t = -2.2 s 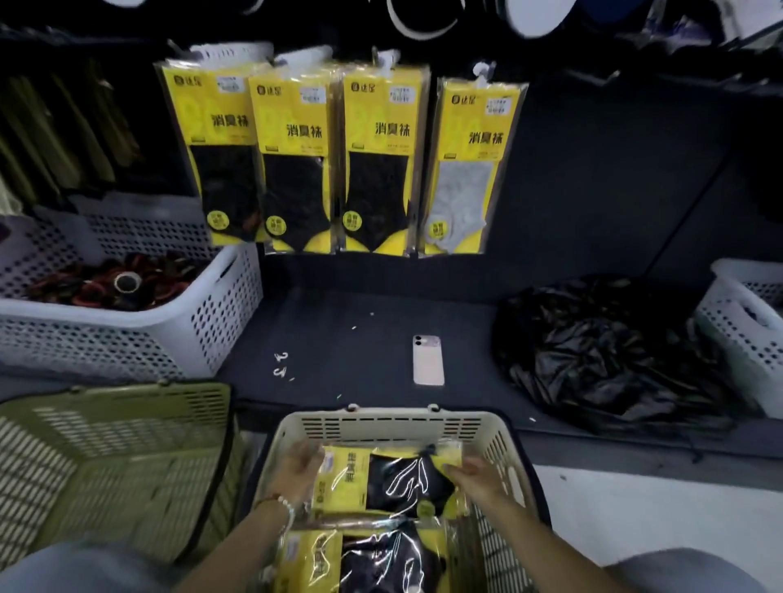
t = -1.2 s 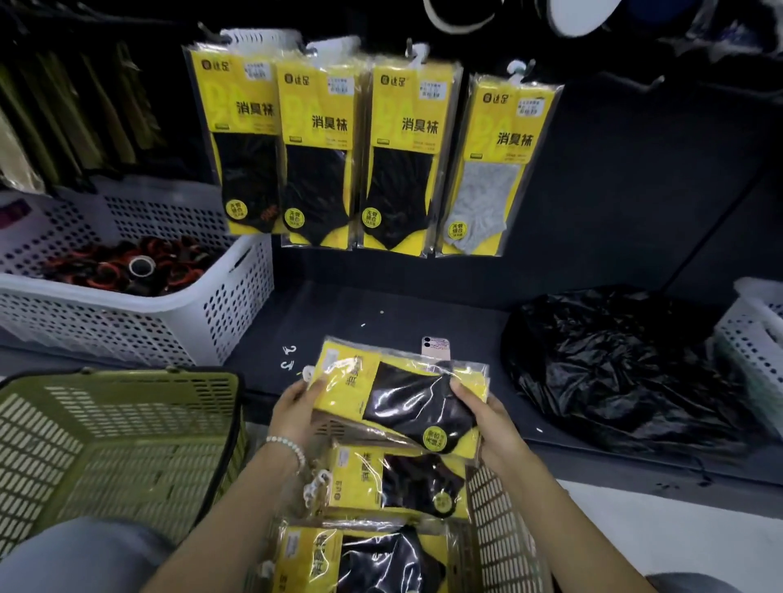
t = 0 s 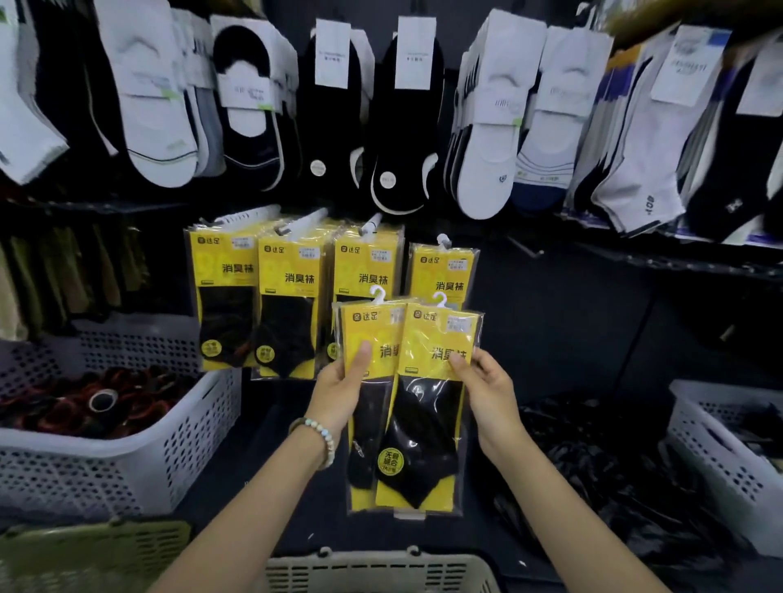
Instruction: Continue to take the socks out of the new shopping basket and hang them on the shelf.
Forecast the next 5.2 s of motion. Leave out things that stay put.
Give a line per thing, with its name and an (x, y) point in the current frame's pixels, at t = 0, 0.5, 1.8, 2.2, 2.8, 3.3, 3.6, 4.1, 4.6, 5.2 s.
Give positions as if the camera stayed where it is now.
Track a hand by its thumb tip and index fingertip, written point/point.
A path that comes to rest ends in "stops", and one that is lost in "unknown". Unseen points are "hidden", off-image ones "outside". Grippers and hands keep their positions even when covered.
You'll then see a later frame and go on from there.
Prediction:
yellow pack of plain black socks: (427, 410) (443, 326) (443, 258) (443, 258) hidden hidden hidden hidden hidden hidden
yellow pack of black socks with yellow lettering: (367, 403) (345, 302) (440, 339) (450, 301) (431, 293) (445, 234) (445, 234) hidden hidden hidden
yellow pack of black socks with red lettering: hidden hidden (365, 342) (351, 336) (357, 340) (417, 359) (457, 358) (433, 328) (436, 314) (436, 314)
left hand: (369, 340)/(379, 352) (333, 274)/(329, 300) (356, 275)/(347, 299) (334, 266)/(322, 291) (345, 276)/(339, 303) (417, 293)/(421, 292) (432, 308)/(429, 298) (413, 299)/(403, 281) (400, 353)/(393, 335) outside
right hand: (451, 354)/(448, 349) (463, 284)/(460, 280) (463, 313)/(459, 307) (467, 287)/(462, 284) (462, 317)/(477, 319) (439, 305)/(431, 301) (482, 305)/(474, 303) (455, 285)/(450, 283) (468, 345)/(478, 344) outside

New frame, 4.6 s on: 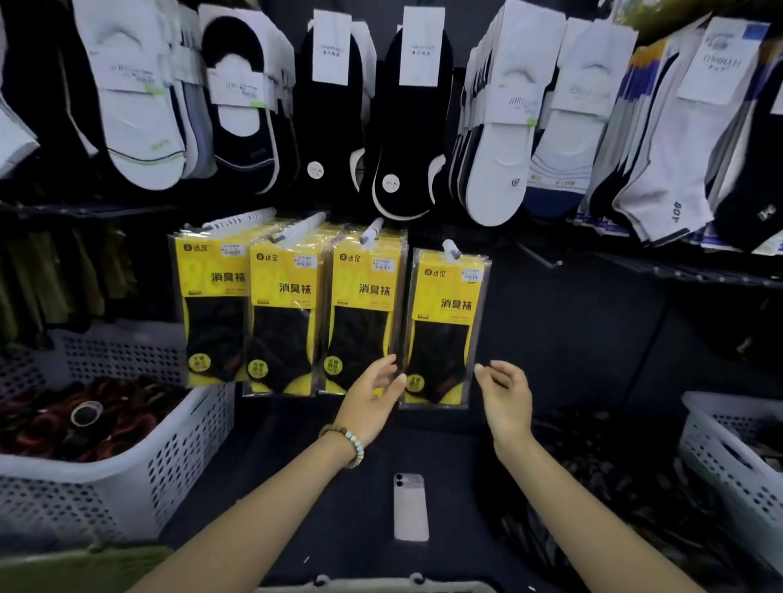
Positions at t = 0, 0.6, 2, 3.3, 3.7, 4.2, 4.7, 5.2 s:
yellow pack of black socks with red lettering: hidden outside outside (445, 326) (440, 302) (472, 258) (472, 258) hidden
yellow pack of gray socks: hidden hidden hidden (348, 338) (348, 349) (401, 368) (450, 355) (437, 332)
left hand: (404, 373)/(396, 351) outside (328, 544)/(325, 537) (333, 283)/(348, 291) (335, 284)/(340, 306) (404, 302)/(410, 319) (440, 299)/(426, 285) (426, 301)/(412, 289)
right hand: (478, 363)/(488, 361) outside (426, 580)/(445, 562) (462, 304)/(456, 304) (463, 298)/(470, 303) (443, 304)/(435, 305) (485, 293)/(482, 294) (472, 297)/(479, 303)

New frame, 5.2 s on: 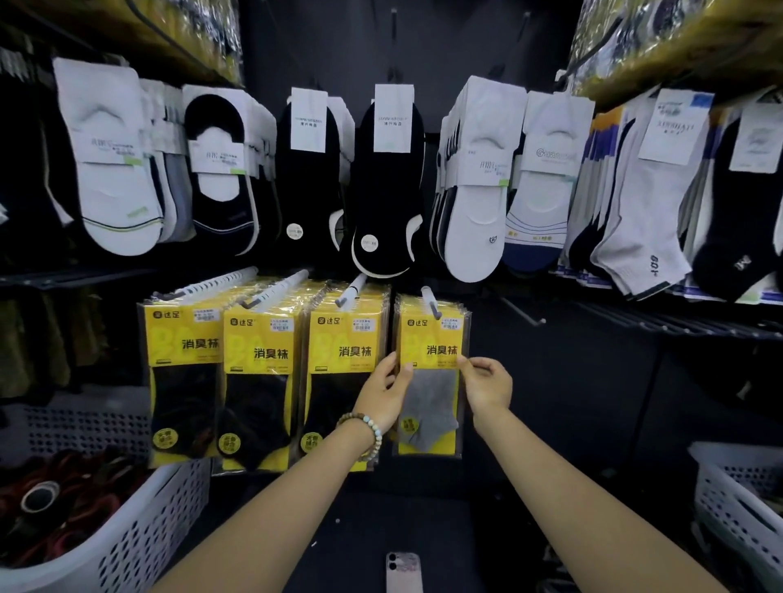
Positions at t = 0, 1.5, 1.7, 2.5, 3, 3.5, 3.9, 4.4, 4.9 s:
yellow pack of gray socks: (429, 384) (430, 340) (430, 340) (430, 340) (430, 340) hidden hidden hidden hidden
yellow pack of plain gray socks: hidden outside outside outside (447, 484) (424, 396) (440, 354) stops
yellow pack of plain white socks: hidden hidden hidden hidden (345, 453) (338, 435) (363, 461) (406, 480) (461, 417)
left hand: (410, 362)/(395, 347) outside outside (376, 500)/(359, 479) (328, 379)/(319, 413) (320, 359)/(314, 383) (346, 371)/(354, 404) (372, 373)/(384, 413) (315, 348)/(302, 394)
right hand: (459, 354)/(466, 360) outside outside (402, 467)/(411, 463) (477, 392)/(468, 392) (449, 349)/(447, 353) (421, 379)/(422, 376) (427, 399)/(434, 391) (476, 358)/(477, 350)

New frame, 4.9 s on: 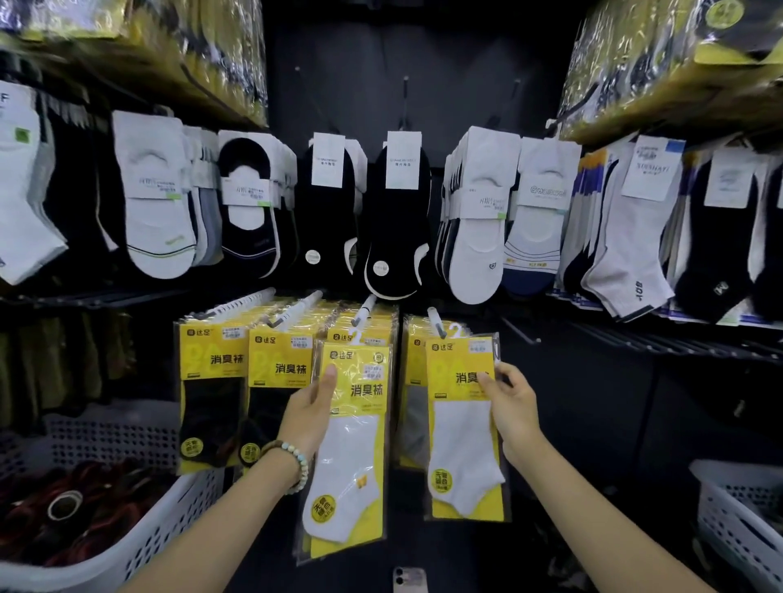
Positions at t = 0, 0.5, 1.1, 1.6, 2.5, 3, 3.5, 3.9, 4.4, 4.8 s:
yellow pack of plain white socks: (465, 428) (432, 400) (444, 346) (444, 346) hidden hidden hidden hidden hidden hidden
yellow pack of white socks with butterfly: (349, 446) (340, 439) (435, 512) (461, 435) (439, 375) (439, 375) hidden hidden hidden hidden
yellow pack of plain black socks: hidden hidden hidden (346, 430) (388, 456) (454, 433) (435, 395) (432, 375) stops
left hand: (333, 363)/(322, 404) (333, 369)/(320, 408) (400, 383)/(404, 402) (333, 353)/(320, 395) (375, 375)/(367, 416) (417, 385)/(415, 374) (418, 372)/(401, 354) (415, 353)/(402, 341) (407, 490)/(399, 467) outside
right hand: (478, 374)/(479, 366) (458, 392)/(466, 399) (436, 398)/(439, 396) (482, 366)/(480, 365) (441, 388)/(437, 390) (477, 373)/(474, 371) (448, 354)/(445, 354) (444, 344)/(445, 350) (456, 501)/(459, 478) outside

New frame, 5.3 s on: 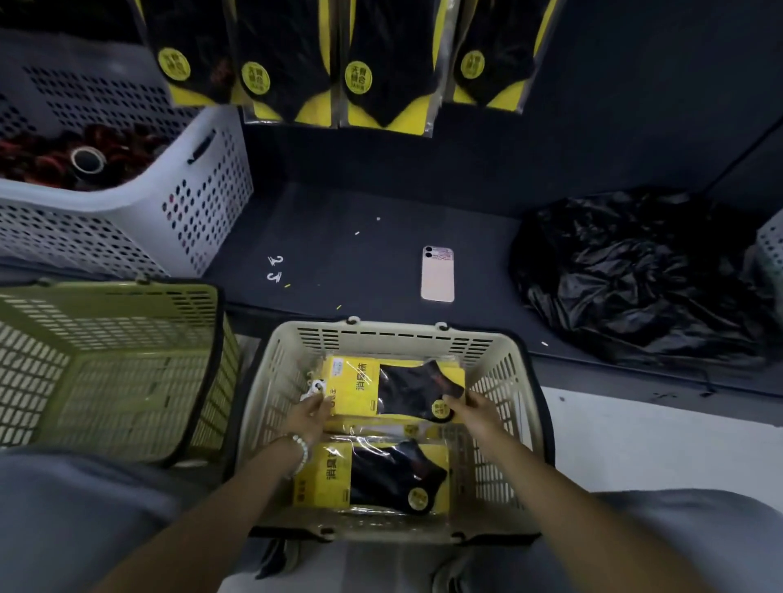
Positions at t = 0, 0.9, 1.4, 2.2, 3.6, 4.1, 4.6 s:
yellow pack of black socks with red lettering: (394, 389) (371, 373) (364, 418) (574, 107) hidden hidden hidden
yellow pack of gray socks: hidden hidden hidden (425, 145) outside (557, 71) (529, 8)
left hand: (329, 399)/(325, 397) (335, 350)/(332, 351) (346, 406)/(335, 405) (442, 34)/(438, 85) outside outside outside
right hand: (441, 397)/(451, 400) (406, 405)/(421, 393) (415, 412)/(446, 389) (528, 114)/(520, 99) outside outside outside

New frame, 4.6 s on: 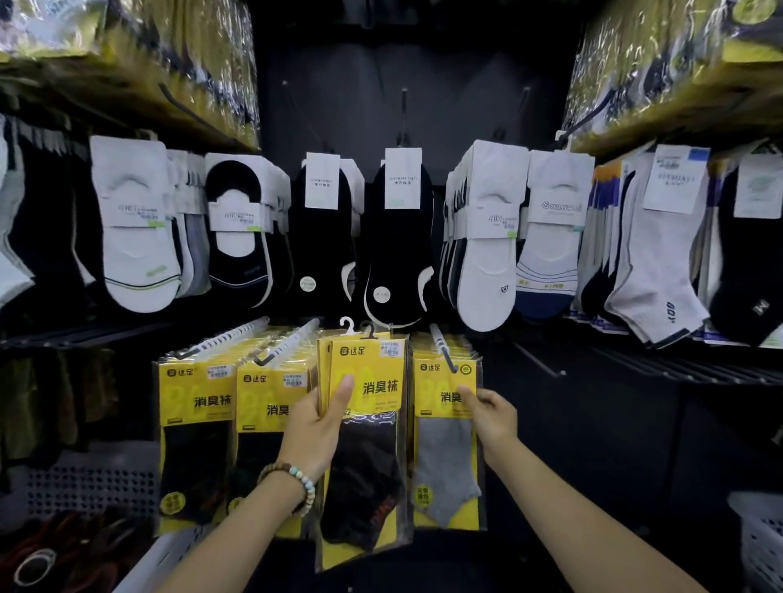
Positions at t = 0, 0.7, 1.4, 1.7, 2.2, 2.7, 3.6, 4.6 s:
yellow pack of gray socks: (445, 440) (452, 374) (452, 374) hidden hidden hidden hidden hidden
yellow pack of black socks with black hanger: (365, 450) (418, 529) (460, 461) (442, 441) (448, 424) (448, 424) hidden hidden
yellow pack of black socks with red lettering: hidden (375, 425) (349, 454) (355, 459) (383, 492) (467, 497) (443, 429) (440, 445)
left hand: (350, 376)/(334, 412) (414, 439)/(408, 450) (339, 377)/(313, 421) (342, 382)/(315, 425) (370, 409)/(346, 456) (450, 426)/(434, 405) (426, 419)/(406, 396) outside
right hand: (458, 387)/(462, 394) (439, 427)/(441, 415) (468, 383)/(461, 374) (462, 383)/(465, 388) (455, 398)/(443, 401) (502, 414)/(491, 413) (475, 408)/(484, 404) outside

